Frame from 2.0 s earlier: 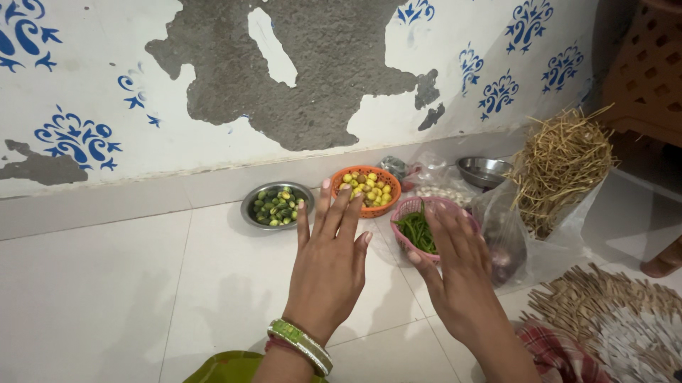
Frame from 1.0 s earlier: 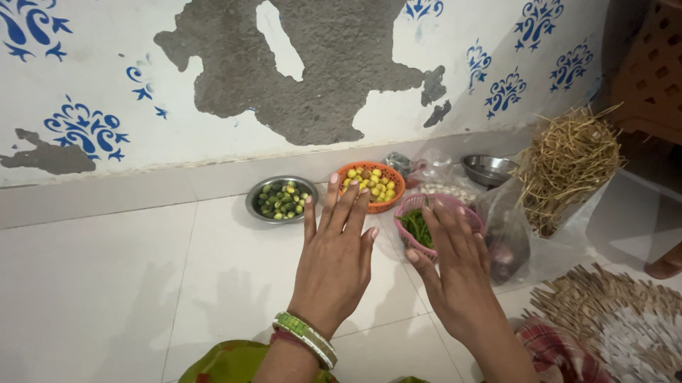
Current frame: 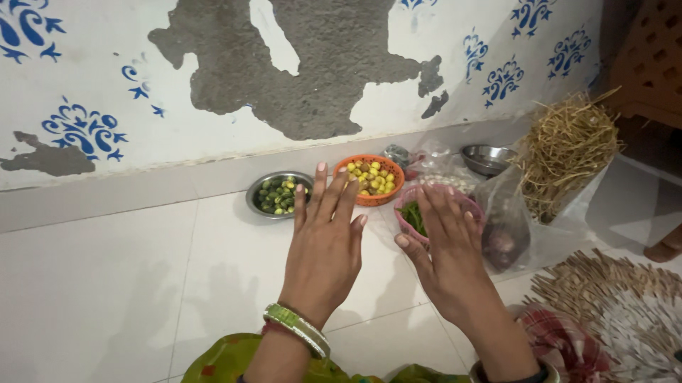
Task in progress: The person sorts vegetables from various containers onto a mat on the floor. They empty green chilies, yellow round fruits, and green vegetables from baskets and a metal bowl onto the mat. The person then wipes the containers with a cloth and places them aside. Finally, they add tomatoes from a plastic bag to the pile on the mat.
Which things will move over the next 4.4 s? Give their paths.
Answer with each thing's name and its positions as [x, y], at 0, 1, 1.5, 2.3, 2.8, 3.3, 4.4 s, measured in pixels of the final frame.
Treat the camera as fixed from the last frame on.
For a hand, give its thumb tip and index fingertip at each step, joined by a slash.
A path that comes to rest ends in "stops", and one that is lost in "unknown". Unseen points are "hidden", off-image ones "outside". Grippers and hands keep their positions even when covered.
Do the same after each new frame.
pink plastic basket: [433, 215] [433, 215] [433, 215] [433, 215] [433, 215] [433, 215] [429, 266]
bunch of green chilies: [413, 218] [413, 218] [413, 218] [413, 218] [413, 218] [413, 218] [445, 237]
left hand: [360, 219]/[352, 182] [464, 232]/[465, 187] [490, 208]/[490, 164] [358, 206]/[350, 170] [347, 215]/[340, 190] [390, 237]/[383, 215] [413, 266]/[401, 269]
right hand: [400, 238]/[421, 192] [509, 253]/[543, 209] [575, 246]/[608, 206] [434, 231]/[451, 191] [405, 247]/[424, 212] [431, 258]/[447, 231] [445, 285]/[438, 282]

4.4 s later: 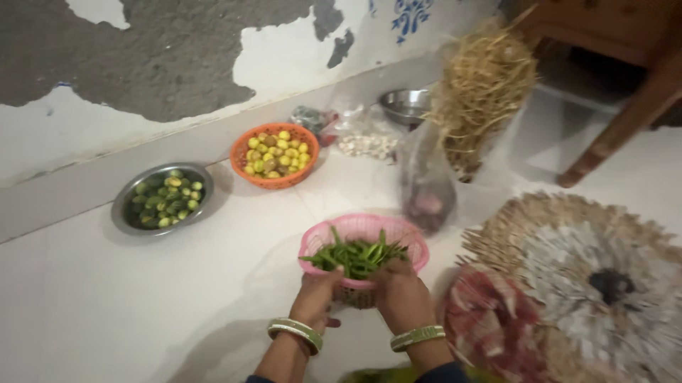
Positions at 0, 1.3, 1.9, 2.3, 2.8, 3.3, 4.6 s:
pink plastic basket: [363, 255] [620, 276] [654, 275] [664, 311] [672, 290] [680, 246] [578, 199]
bunch of green chilies: [357, 256] hidden [652, 345] stops
left hand: [340, 268]/[331, 269] [622, 274]/[607, 266] [633, 270]/[628, 272] [614, 269]/[616, 280] [637, 316]/[627, 292] [622, 248]/[673, 192] [521, 226]/[492, 197]
right hand: [381, 283]/[373, 281] outside/[648, 295] outside outside outside outside [660, 296]/[652, 318]

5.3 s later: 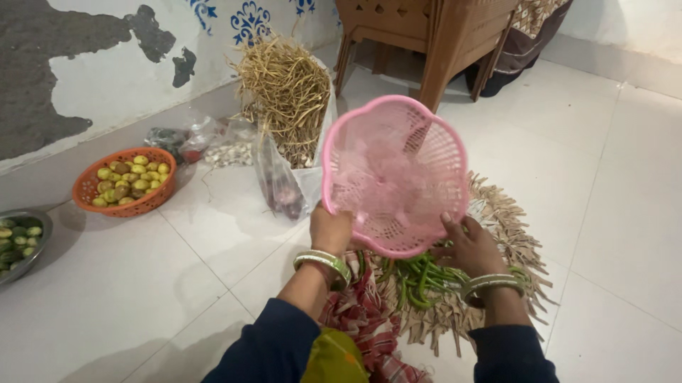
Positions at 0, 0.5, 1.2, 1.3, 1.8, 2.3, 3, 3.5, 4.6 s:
pink plastic basket: [394, 177] [454, 233] [545, 311] [520, 271] [307, 238] [239, 247] [230, 246] stops
orange plastic basket: [125, 182] [125, 182] [125, 182] [125, 182] [125, 182] [125, 182] [125, 182] [114, 193] [98, 278]
bunch of yellow round fruits: [130, 180] [130, 180] [130, 180] [130, 180] [130, 180] [130, 180] [130, 180] [119, 195] [104, 277]
left hand: [348, 214]/[337, 200] [392, 241]/[380, 228] [431, 273]/[431, 267] [401, 257]/[402, 252] [272, 254]/[276, 255] [186, 279]/[191, 271] [59, 273]/[79, 267] [78, 273]/[101, 270] [82, 319]/[75, 322]
right hand: [444, 218]/[446, 222] [498, 283]/[498, 284] [527, 350]/[520, 351] [497, 324]/[494, 326] [348, 269]/[349, 271] [299, 290]/[292, 272] [138, 241]/[142, 214] [133, 240]/[118, 215] [116, 321]/[103, 316]

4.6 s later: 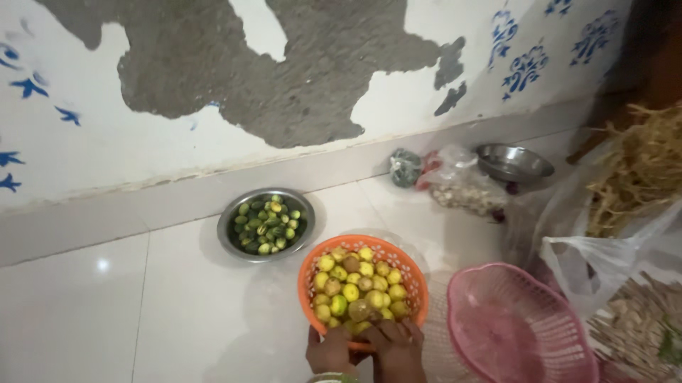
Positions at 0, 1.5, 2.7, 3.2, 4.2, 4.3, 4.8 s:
orange plastic basket: [362, 292] outside outside outside outside outside outside
bunch of yellow round fruits: [359, 289] outside outside outside outside outside outside
left hand: [337, 326]/[319, 318] outside/[680, 355] outside outside outside outside outside
right hand: [371, 347]/[362, 336] outside outside outside outside outside outside

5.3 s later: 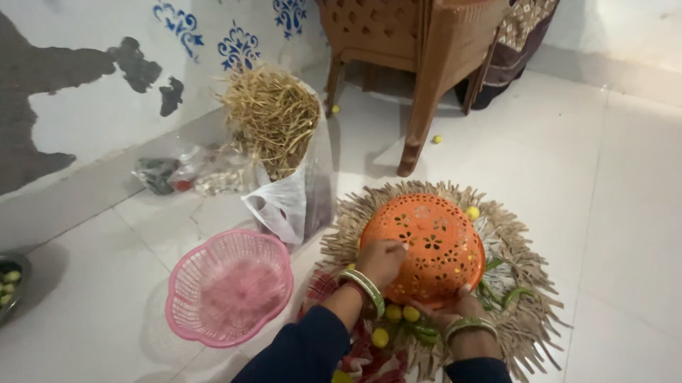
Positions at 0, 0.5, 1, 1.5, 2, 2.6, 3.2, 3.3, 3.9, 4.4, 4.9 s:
orange plastic basket: [422, 249] [374, 227] [231, 256] [119, 308] [107, 288] [127, 266] stops
wide-rimmed steel bowl: [9, 285] [9, 285] [9, 285] [9, 285] [9, 285] [9, 285] [40, 336] [35, 341] outside [211, 315] [454, 302]
bunch of small green striped gourds: [7, 285] [7, 285] [7, 285] [7, 285] [7, 285] [7, 285] [38, 336] [35, 340] outside [207, 309] [450, 297]
left hand: [407, 246]/[405, 261] [341, 235]/[341, 241] [163, 298]/[179, 290] [38, 369]/[68, 363] outside/[32, 344] outside outside outside outside outside/[95, 344] [365, 309]/[369, 299]
right hand: [464, 285]/[443, 277] [425, 248]/[390, 242] [262, 264]/[249, 260] [115, 340]/[120, 316] [93, 332]/[82, 310] [23, 360]/outside outside/[15, 381] outside outside [226, 316]/[242, 312] [483, 342]/[496, 336]

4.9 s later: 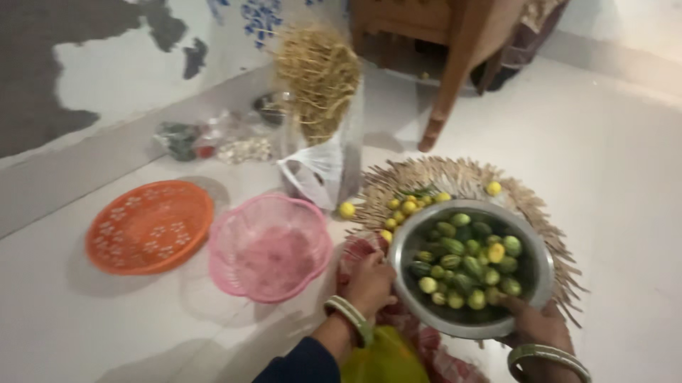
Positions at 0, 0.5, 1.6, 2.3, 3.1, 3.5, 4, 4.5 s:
bunch of yellow round fruits: [410, 210] [410, 210] [410, 210] [410, 210] [410, 210] [308, 238] [281, 254] [299, 256]
wide-rimmed steel bowl: [471, 268] [553, 282] [509, 217] [461, 235] [394, 228] [357, 219] [337, 220] [369, 185]
bunch of small green striped gourds: [467, 264] [550, 284] [481, 226] hidden hidden hidden hidden [355, 236]
round shaggy beige mat: [460, 239] [460, 239] [460, 239] [460, 239] [398, 227] [363, 223] [345, 226] [354, 231]
red checked cloth: [378, 293] [378, 293] [378, 293] [380, 294] [328, 309] [282, 312] [256, 317] [294, 311]
left hand: [394, 270]/[396, 263] [466, 276]/[459, 266] [385, 240]/[383, 236] [363, 251]/[357, 254] [300, 263]/[293, 270] [254, 264]/[250, 270] [228, 258]/[225, 261] [275, 239]/[259, 236]
right hand: [503, 299]/[513, 296] [569, 306]/[594, 291] [489, 251]/[501, 209] [446, 260]/[457, 221] [390, 251]/[384, 211] [351, 242]/[345, 204] [338, 236]/[329, 199] [388, 211]/[388, 175]

